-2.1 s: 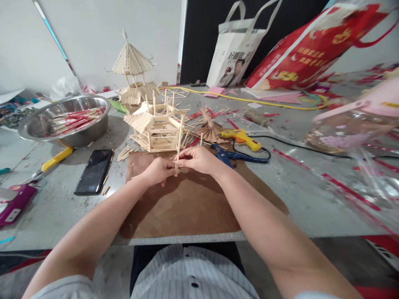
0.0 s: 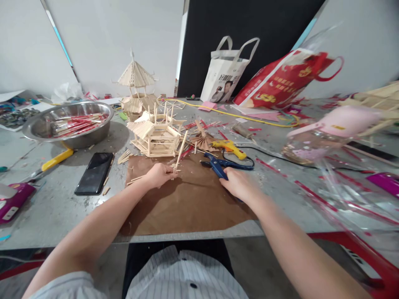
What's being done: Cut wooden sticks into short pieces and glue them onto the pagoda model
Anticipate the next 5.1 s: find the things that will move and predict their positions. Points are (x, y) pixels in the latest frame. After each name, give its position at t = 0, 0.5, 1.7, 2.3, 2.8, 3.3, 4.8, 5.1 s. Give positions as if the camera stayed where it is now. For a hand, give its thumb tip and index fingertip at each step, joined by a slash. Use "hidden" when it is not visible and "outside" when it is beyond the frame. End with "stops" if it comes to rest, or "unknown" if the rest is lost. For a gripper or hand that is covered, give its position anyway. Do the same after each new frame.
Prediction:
blue pipe cutter: (219, 167) (234, 157) (225, 188) (210, 195) (209, 196) (206, 195) (205, 192) (203, 192)
long wooden stick: (181, 151) (179, 149) (187, 164) (189, 175) stops
short wooden stick: (175, 172) (178, 172) (178, 189) (175, 195) (176, 195) (175, 195) stops
left hand: (178, 176)/(175, 181) (185, 176)/(183, 181) (189, 187)/(183, 191) (184, 196)/(181, 198) (184, 197)/(181, 198) (182, 195)/(180, 197) stops
right hand: (223, 178)/(224, 177) (230, 170)/(230, 165) (227, 201)/(222, 200) (216, 207)/(214, 207) (216, 209)/(214, 208) (212, 210)/(212, 209) (198, 200)/(208, 205) (197, 199)/(210, 208)

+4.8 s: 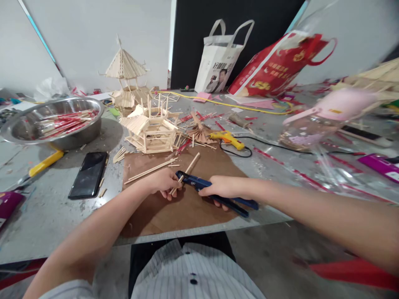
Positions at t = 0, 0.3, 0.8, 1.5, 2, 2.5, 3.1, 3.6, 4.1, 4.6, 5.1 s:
blue pipe cutter: (206, 187) (204, 186) (204, 185) (206, 184) (214, 166) (212, 156) stops
long wooden stick: (187, 171) (186, 171) (187, 170) (202, 158) (192, 144) (196, 147) (206, 156) (207, 164) (207, 164) (208, 162) (212, 161)
short wooden stick: (174, 189) (173, 189) (173, 188) (173, 173) (174, 162) (175, 160) (179, 166) (178, 167) (179, 166) (179, 165) (176, 162)
left hand: (181, 187)/(180, 192) (180, 189)/(178, 194) (180, 187)/(177, 192) (174, 174)/(173, 177) (177, 164)/(175, 171) (176, 165)/(173, 173) (176, 170)/(173, 173) (170, 173)/(170, 172) (172, 171)/(169, 172) (176, 170)/(172, 171) (174, 173)/(172, 176)
right hand: (198, 195)/(209, 199) (198, 193)/(211, 201) (198, 193)/(210, 201) (211, 194)/(204, 195) (218, 167)/(227, 168) (186, 160)/(183, 155) (189, 164)/(189, 164) (189, 166)/(190, 170) (188, 166)/(190, 170) (189, 163)/(190, 165) (192, 169)/(193, 171)

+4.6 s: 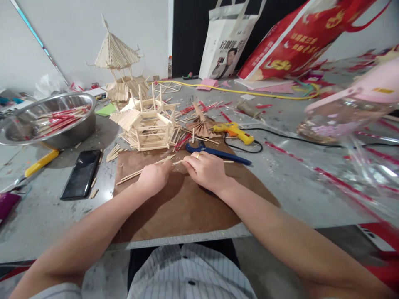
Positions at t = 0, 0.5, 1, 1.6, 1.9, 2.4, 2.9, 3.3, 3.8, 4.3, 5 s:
blue pipe cutter: (211, 153) (211, 153) (211, 153) (211, 153) (211, 153) (211, 153) (207, 159) (204, 157) (198, 155) (188, 163) (208, 142)
long wooden stick: (203, 162) (207, 162) (204, 164) (180, 172) stops
short wooden stick: (175, 164) (170, 161) (166, 158) (160, 159) (168, 163) (171, 163) (167, 165) (166, 166) (169, 168) (170, 168) (173, 168)
short wooden stick: hidden (178, 170) (169, 158) (163, 159) (170, 163) (173, 164) (169, 165) (167, 166) (170, 168) (172, 168) (175, 168)
left hand: (171, 169)/(168, 170) (168, 173)/(167, 175) (161, 160)/(158, 165) (168, 158)/(169, 160) (174, 165)/(176, 163) (175, 169)/(175, 170) (171, 166)/(169, 174) (173, 168)/(169, 174) (174, 173)/(170, 180) (169, 167)/(171, 172) (180, 174)/(180, 179)
right hand: (185, 162)/(187, 164) (187, 169)/(189, 170) (182, 174)/(180, 174) (194, 156)/(196, 149) (184, 165)/(183, 162) (201, 167)/(216, 156) (208, 170)/(215, 156) (212, 167)/(212, 158) (208, 167)/(200, 152) (200, 173)/(191, 157) (211, 155)/(191, 149)

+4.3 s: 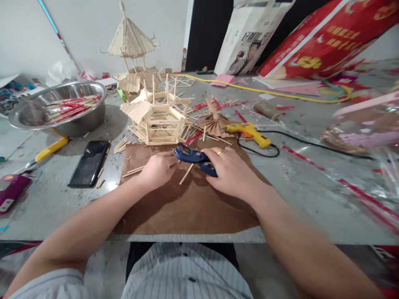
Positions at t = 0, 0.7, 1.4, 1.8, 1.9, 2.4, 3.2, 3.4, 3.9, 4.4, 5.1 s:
blue pipe cutter: (199, 160) (228, 139) (219, 142) (208, 145) (220, 143) (200, 156) (194, 161) (194, 162) (193, 162) (209, 145) (218, 147)
short wooden stick: (179, 165) (182, 165) (196, 181) (205, 186) (195, 177) (179, 155) hidden hidden hidden (175, 157) hidden
short wooden stick: (181, 165) (185, 165) (198, 182) (207, 189) (198, 178) (180, 156) (180, 155) (180, 156) (179, 155) (177, 155) hidden
left hand: (178, 163)/(179, 168) (189, 171)/(189, 176) (199, 190)/(192, 198) (203, 194)/(197, 201) (196, 185)/(188, 192) (175, 160)/(174, 163) (176, 162)/(173, 166) (176, 162)/(173, 166) (174, 165)/(171, 168) (173, 164)/(169, 169) (122, 145)/(121, 146)
right hand: (209, 172)/(201, 154) (226, 154)/(203, 146) (213, 150)/(221, 131) (199, 163)/(214, 130) (213, 161)/(212, 135) (207, 169)/(199, 149) (204, 172)/(198, 156) (202, 172)/(198, 158) (202, 171)/(201, 162) (213, 156)/(216, 141) (212, 154)/(226, 139)

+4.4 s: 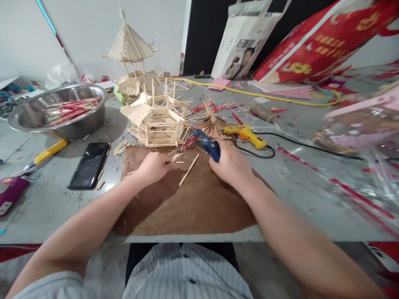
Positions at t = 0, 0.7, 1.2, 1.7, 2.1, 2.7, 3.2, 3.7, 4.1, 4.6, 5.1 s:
blue pipe cutter: (208, 146) (217, 148) (218, 151) (224, 151) stops
long wooden stick: (189, 169) (189, 169) (189, 169) (186, 173) (184, 173) (193, 158) (190, 175) (197, 181) (196, 161) stops
short wooden stick: (175, 158) hidden hidden (173, 162) (176, 176) (178, 172) (180, 167) (178, 167) (178, 165) (185, 171) (187, 168)
left hand: (172, 165)/(169, 170) (122, 147)/(121, 147) (148, 148)/(144, 152) (175, 168)/(172, 173) (183, 180)/(175, 185) (186, 176)/(179, 181) (189, 169)/(185, 177) (184, 170)/(185, 170) (184, 167)/(183, 172) (188, 174)/(190, 176) (188, 177)/(192, 178)
right hand: (212, 157)/(214, 142) (210, 155)/(224, 141) (206, 156)/(208, 143) (190, 170)/(189, 172) (190, 170)/(187, 168) (203, 158)/(197, 148) (193, 167)/(188, 168) (199, 177)/(191, 178) (195, 167)/(194, 168) (193, 164)/(192, 163) (191, 168)/(189, 166)

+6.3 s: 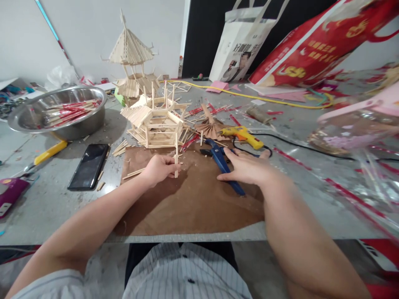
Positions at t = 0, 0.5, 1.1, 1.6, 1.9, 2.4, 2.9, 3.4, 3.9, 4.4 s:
blue pipe cutter: (221, 159) (225, 159) (207, 151) (194, 160) (192, 162) (197, 168) (202, 177) (201, 176) (201, 175) (201, 180)
long wooden stick: (176, 154) (177, 154) (178, 145) (187, 149) (188, 152) (190, 153) (188, 164) (186, 166) (186, 165) (188, 162)
short wooden stick: (175, 167) (176, 167) (172, 155) (176, 155) (176, 156) (178, 165) (180, 175) (176, 180) (177, 178) hidden
left hand: (183, 167)/(181, 171) (182, 166)/(180, 171) (169, 159)/(169, 165) (172, 162)/(172, 163) (172, 164)/(172, 167) (178, 169)/(176, 176) (182, 178)/(177, 186) stops
right hand: (217, 175)/(224, 149) (225, 168)/(222, 150) (213, 163)/(210, 145) (201, 171)/(198, 154) (199, 172)/(197, 154) (207, 176)/(203, 171) (192, 183)/(203, 185) (197, 184)/(208, 190) (195, 185)/(207, 190) (189, 168)/(208, 191)

